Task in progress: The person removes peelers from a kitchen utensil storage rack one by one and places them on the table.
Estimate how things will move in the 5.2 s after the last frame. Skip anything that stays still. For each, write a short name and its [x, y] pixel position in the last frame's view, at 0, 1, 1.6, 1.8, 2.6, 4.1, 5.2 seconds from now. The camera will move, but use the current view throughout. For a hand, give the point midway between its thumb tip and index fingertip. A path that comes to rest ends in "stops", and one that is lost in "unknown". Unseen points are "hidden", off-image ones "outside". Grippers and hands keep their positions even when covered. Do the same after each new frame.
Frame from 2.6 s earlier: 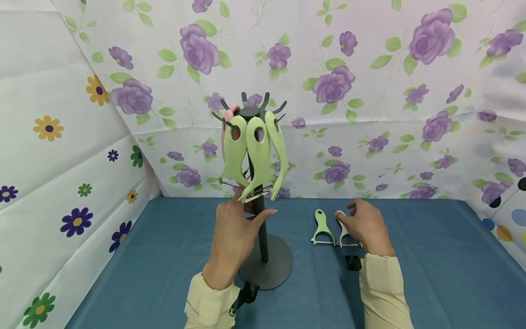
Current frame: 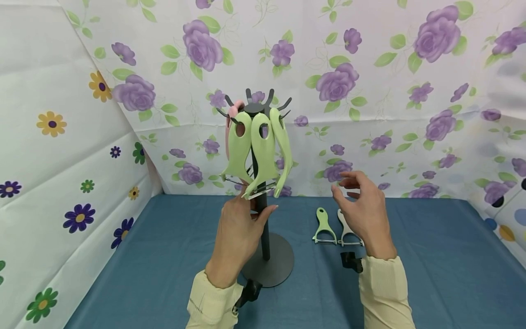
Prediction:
right hand: [331, 180] [329, 177] [326, 176] [324, 175] [318, 175] [315, 175] [300, 178]

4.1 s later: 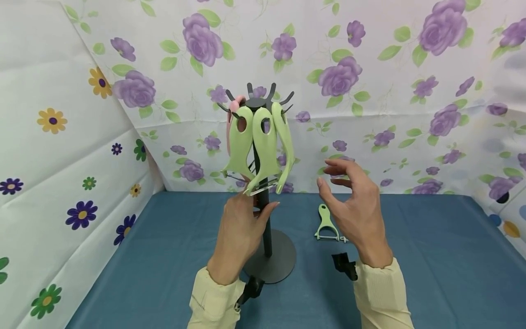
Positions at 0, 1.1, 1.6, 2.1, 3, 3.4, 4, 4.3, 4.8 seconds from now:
green peeler: [286, 144] [286, 144] [286, 144] [286, 144] [286, 144] [286, 144] [287, 143] [290, 142] [303, 137]
right hand: [318, 172] [303, 175] [297, 178] [301, 176] [289, 174] [283, 172] [280, 169] [282, 168] [290, 164]

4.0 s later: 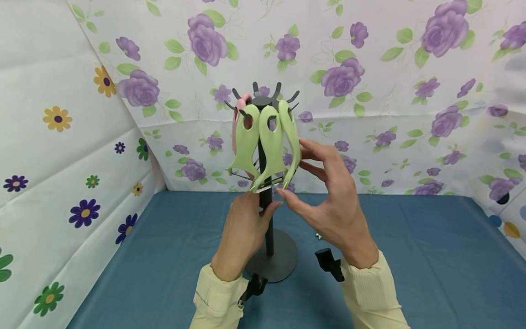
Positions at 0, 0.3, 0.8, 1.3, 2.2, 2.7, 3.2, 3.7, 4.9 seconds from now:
green peeler: [292, 143] [294, 141] [307, 136] [314, 135] [336, 153] [340, 158] [348, 158] [360, 156] [369, 159]
right hand: [284, 168] [287, 167] [295, 163] [302, 163] [324, 177] [327, 180] [333, 180] [343, 179] [354, 178]

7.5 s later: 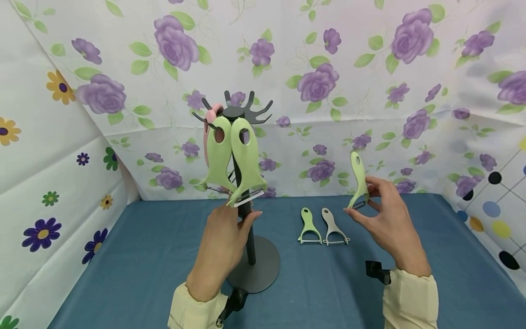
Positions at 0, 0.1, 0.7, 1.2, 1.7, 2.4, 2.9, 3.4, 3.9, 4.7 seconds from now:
green peeler: [360, 181] [360, 182] [363, 188] [364, 192] [365, 197] [365, 205] [363, 214] [362, 217] [361, 219] [359, 222]
right hand: [350, 194] [350, 194] [353, 199] [354, 202] [357, 207] [357, 216] [356, 223] [355, 225] [355, 227] [355, 230]

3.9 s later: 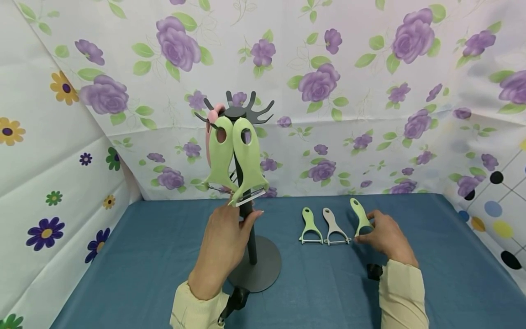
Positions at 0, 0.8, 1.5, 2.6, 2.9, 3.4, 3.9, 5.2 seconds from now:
left hand: [254, 214] [254, 215] [254, 214] [251, 210] [251, 209] [251, 210] [252, 205] [252, 201]
right hand: [356, 227] [356, 230] [356, 231] [355, 232] [355, 233] [355, 230] [354, 226] [338, 194]

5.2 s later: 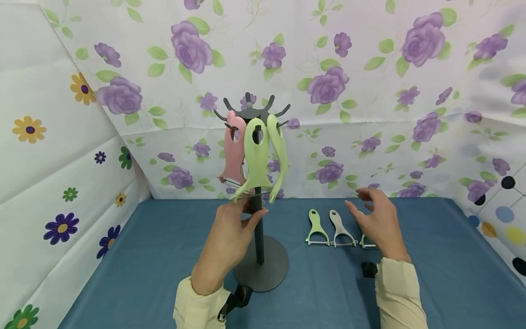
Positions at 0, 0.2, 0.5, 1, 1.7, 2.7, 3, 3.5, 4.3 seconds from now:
right hand: [346, 196] [340, 192] [335, 186] [323, 181] [314, 180] [290, 183] [280, 184] [273, 180] [278, 175]

